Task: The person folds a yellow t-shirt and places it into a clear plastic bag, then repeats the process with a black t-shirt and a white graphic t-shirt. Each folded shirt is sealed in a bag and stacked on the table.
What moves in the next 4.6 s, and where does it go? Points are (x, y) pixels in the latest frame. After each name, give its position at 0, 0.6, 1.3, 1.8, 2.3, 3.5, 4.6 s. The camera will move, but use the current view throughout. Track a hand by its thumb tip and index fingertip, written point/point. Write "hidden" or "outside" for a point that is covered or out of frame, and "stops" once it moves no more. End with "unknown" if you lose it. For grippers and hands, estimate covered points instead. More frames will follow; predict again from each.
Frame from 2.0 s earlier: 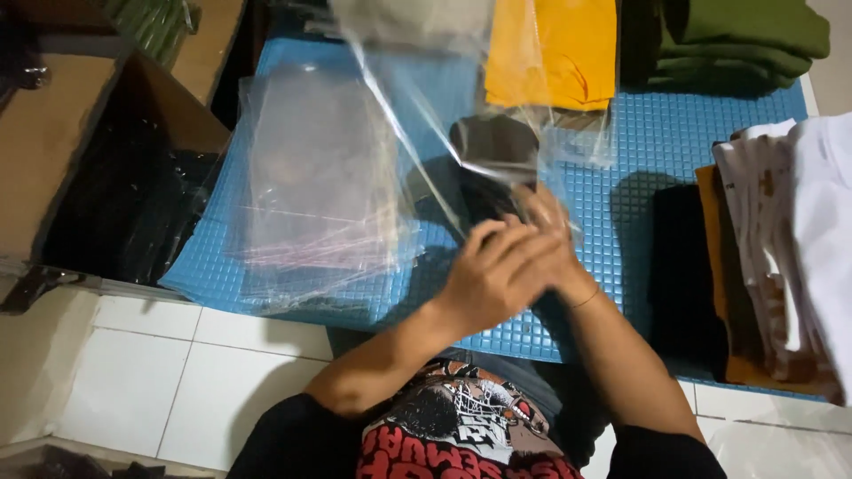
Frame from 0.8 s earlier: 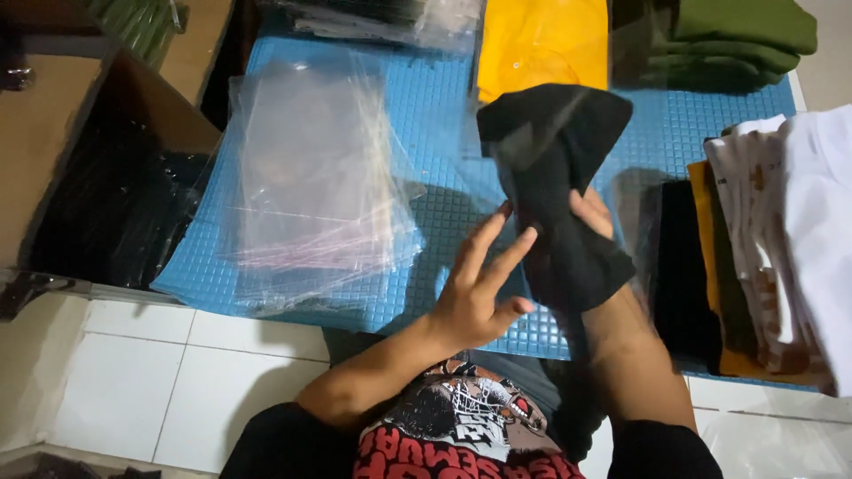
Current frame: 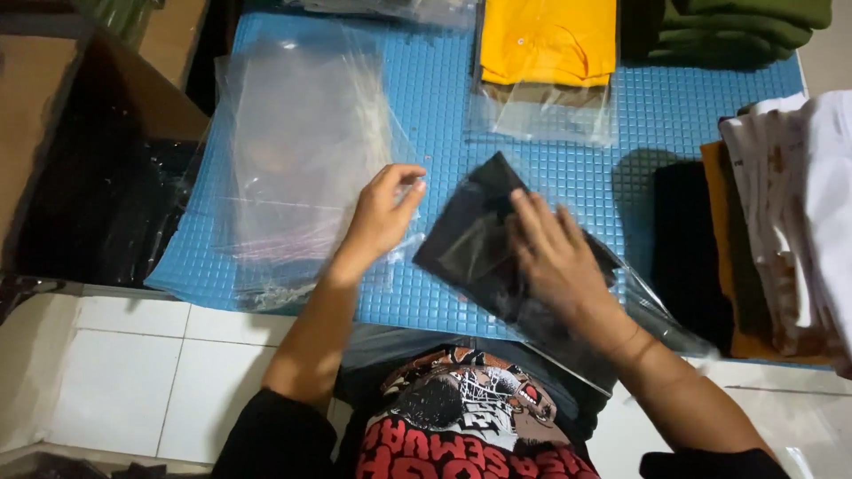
black folded t-shirt: (506, 239) (511, 234) (515, 229) (517, 227) (519, 230) (481, 236) (481, 233)
clear plastic bag: (546, 266) (550, 261) (546, 257) (545, 253) (545, 259) (482, 267) (483, 265)
left hand: (424, 186)/(425, 172) (462, 192)/(467, 178) (477, 219)/(486, 175) (487, 250)/(498, 190) (505, 263)/(525, 222) (440, 300)/(420, 258) (426, 285)/(411, 262)
right hand: (523, 249)/(508, 223) (477, 268)/(477, 206) (493, 251)/(524, 188) (497, 302)/(506, 219) (525, 302)/(560, 238) (535, 306)/(537, 278) (536, 293)/(538, 268)

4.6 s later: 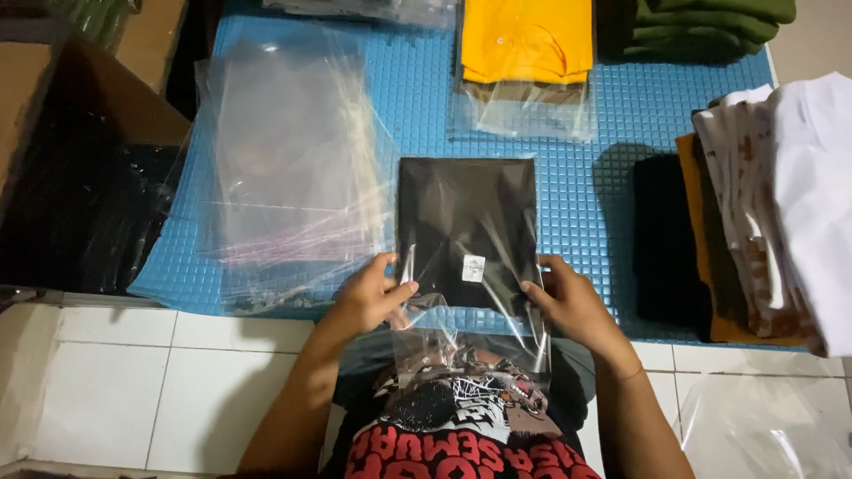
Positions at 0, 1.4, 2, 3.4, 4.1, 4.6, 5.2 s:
black folded t-shirt: (467, 232) (530, 23) stops
clear plastic bag: (470, 263) (527, 54) stops
white graphic t-shirt: (815, 193) (815, 193) (815, 193) (516, 213) (501, 225) (489, 231) (491, 237)
left hand: (415, 286)/(400, 263) (462, 112)/(462, 94) (651, 261)/(657, 240) (451, 258)/(446, 218) (534, 328)/(539, 285) (445, 309)/(464, 307) (418, 294)/(441, 273)
right hand: (523, 289)/(524, 265) (585, 99)/(591, 88) outside (536, 300)/(542, 284) (560, 203)/(589, 167) (571, 208)/(582, 214) (584, 219)/(592, 255)

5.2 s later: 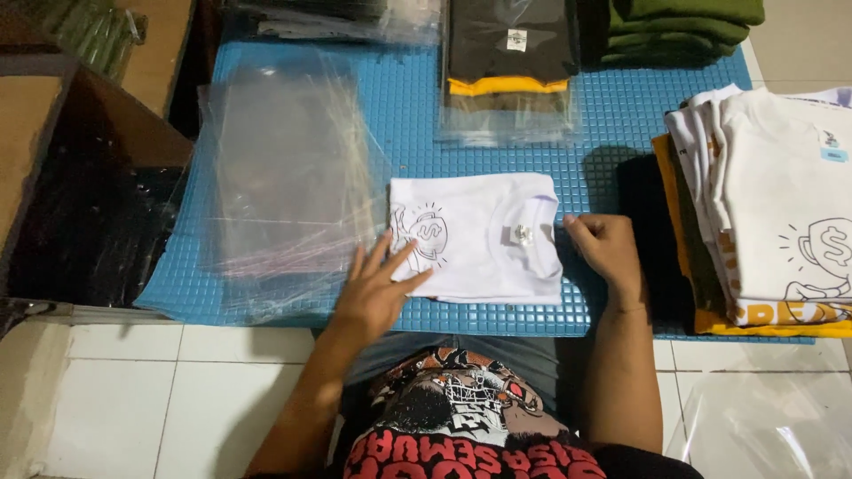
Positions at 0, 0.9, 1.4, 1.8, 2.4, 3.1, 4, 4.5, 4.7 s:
white graphic t-shirt: (475, 237) (486, 235) (490, 229) (490, 229) (489, 230) (517, 219) (507, 206) (509, 207) (517, 204)
left hand: (408, 294)/(430, 274) (413, 217)/(398, 218) (434, 208)/(426, 205) (429, 204)/(426, 199) (338, 228)/(336, 211) (320, 229)/(308, 212) (336, 243)/(339, 236) (458, 248)/(473, 226) (484, 212)/(483, 208)
right hand: (565, 216)/(575, 250) (553, 214)/(552, 216) (537, 225)/(547, 219) (541, 221)/(545, 210) (510, 231)/(543, 213) (534, 204)/(554, 167) (475, 216)/(502, 186) (493, 202)/(507, 189) (484, 244)/(506, 188)

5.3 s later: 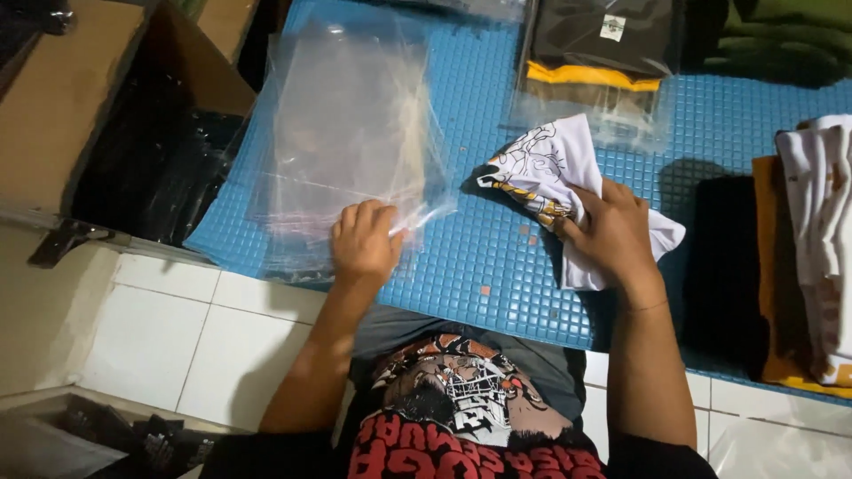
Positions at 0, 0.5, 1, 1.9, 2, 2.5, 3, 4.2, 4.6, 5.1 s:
white graphic t-shirt: (572, 200) (575, 200) (565, 201) (520, 242) (533, 221) (533, 206) (552, 182) (595, 194) (600, 190) (613, 172)
clear plastic bag: (349, 136) (346, 137) (349, 140) (378, 136) (377, 133) (420, 115) (478, 69) (598, 92) (617, 99) (635, 153)
left hand: (400, 235)/(393, 213) (383, 223)/(392, 215) (387, 219)/(370, 197) (432, 213)/(435, 190) (436, 207)/(449, 191) (524, 214)/(542, 200) (580, 218)/(601, 210) (635, 338)/(666, 249) (650, 333)/(684, 252) (647, 340)/(684, 310)
right hand: (561, 227)/(567, 192) (562, 226)/(567, 193) (570, 225)/(564, 210) (531, 256)/(521, 248) (540, 238)/(536, 231) (527, 229)/(530, 213) (556, 220)/(562, 223) (583, 189)/(579, 191) (606, 230)/(598, 228) (629, 204)/(615, 205)

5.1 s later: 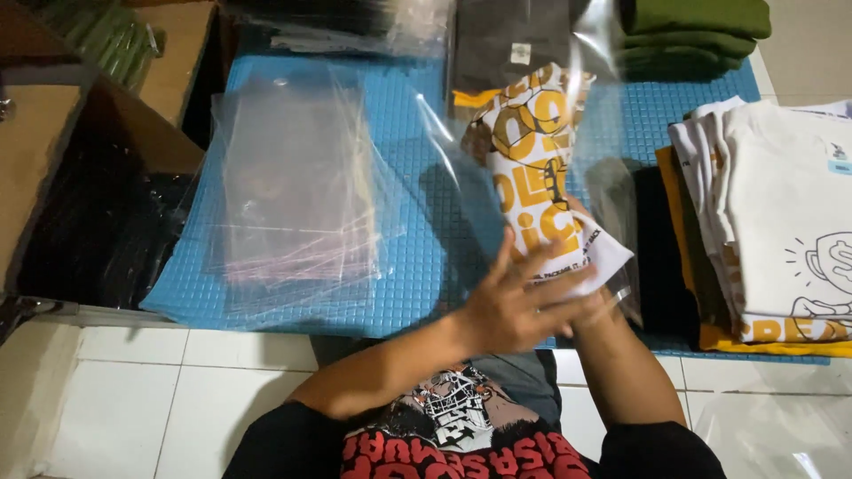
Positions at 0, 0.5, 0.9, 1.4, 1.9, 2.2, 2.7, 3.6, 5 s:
white graphic t-shirt: (539, 184) (558, 186) (475, 234) (477, 234) (478, 229) (476, 232) (477, 236) (463, 227) (491, 216)
clear plastic bag: (535, 166) (561, 182) (515, 249) (512, 247) (504, 243) (502, 246) (503, 249) (486, 242) (504, 232)
left hand: (576, 331)/(602, 298) (561, 420)/(595, 367) (307, 189)/(341, 178) (419, 189)/(412, 171) (413, 191)/(419, 177) (413, 194)/(423, 177) (426, 205)/(432, 175) (472, 264)/(473, 205) (385, 237)/(361, 203)
right hand: (557, 210)/(548, 212) (563, 200)/(550, 204) (469, 251)/(471, 221) (470, 213)/(467, 173) (432, 259)/(430, 208) (433, 278)/(413, 264) (447, 255)/(448, 189) (474, 279)/(473, 230) (451, 338)/(462, 327)

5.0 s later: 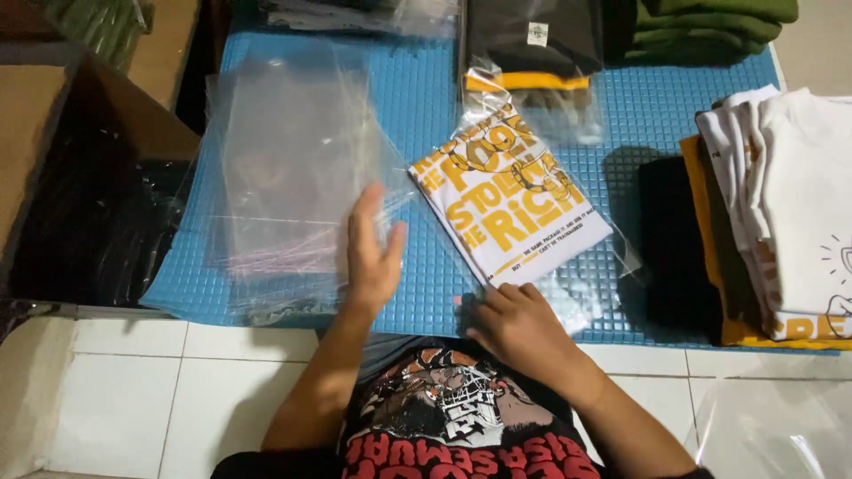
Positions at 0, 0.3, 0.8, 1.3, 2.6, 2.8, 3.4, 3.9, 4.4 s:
white graphic t-shirt: (510, 202) (510, 199) (510, 194) (502, 196) (493, 224) (491, 223) (486, 221) (508, 158) (483, 229)
clear plastic bag: (523, 220) (526, 222) (521, 215) (514, 213) (511, 240) (510, 242) (504, 243) (523, 182) (499, 252)
left hand: (400, 225)/(374, 188) (526, 318)/(511, 277) (529, 281)/(524, 279) (531, 270)/(525, 274) (469, 221)/(451, 176) (474, 229)/(455, 182) (512, 300)/(503, 285) (428, 208)/(470, 176) (454, 239)/(413, 202)
right hand: (468, 329)/(479, 318) (605, 303)/(614, 312) (557, 283)/(538, 266) (524, 269)/(515, 250) (451, 231)/(448, 181) (489, 258)/(486, 213) (581, 229)/(608, 195) (559, 257)/(567, 257) (559, 253)/(563, 225)

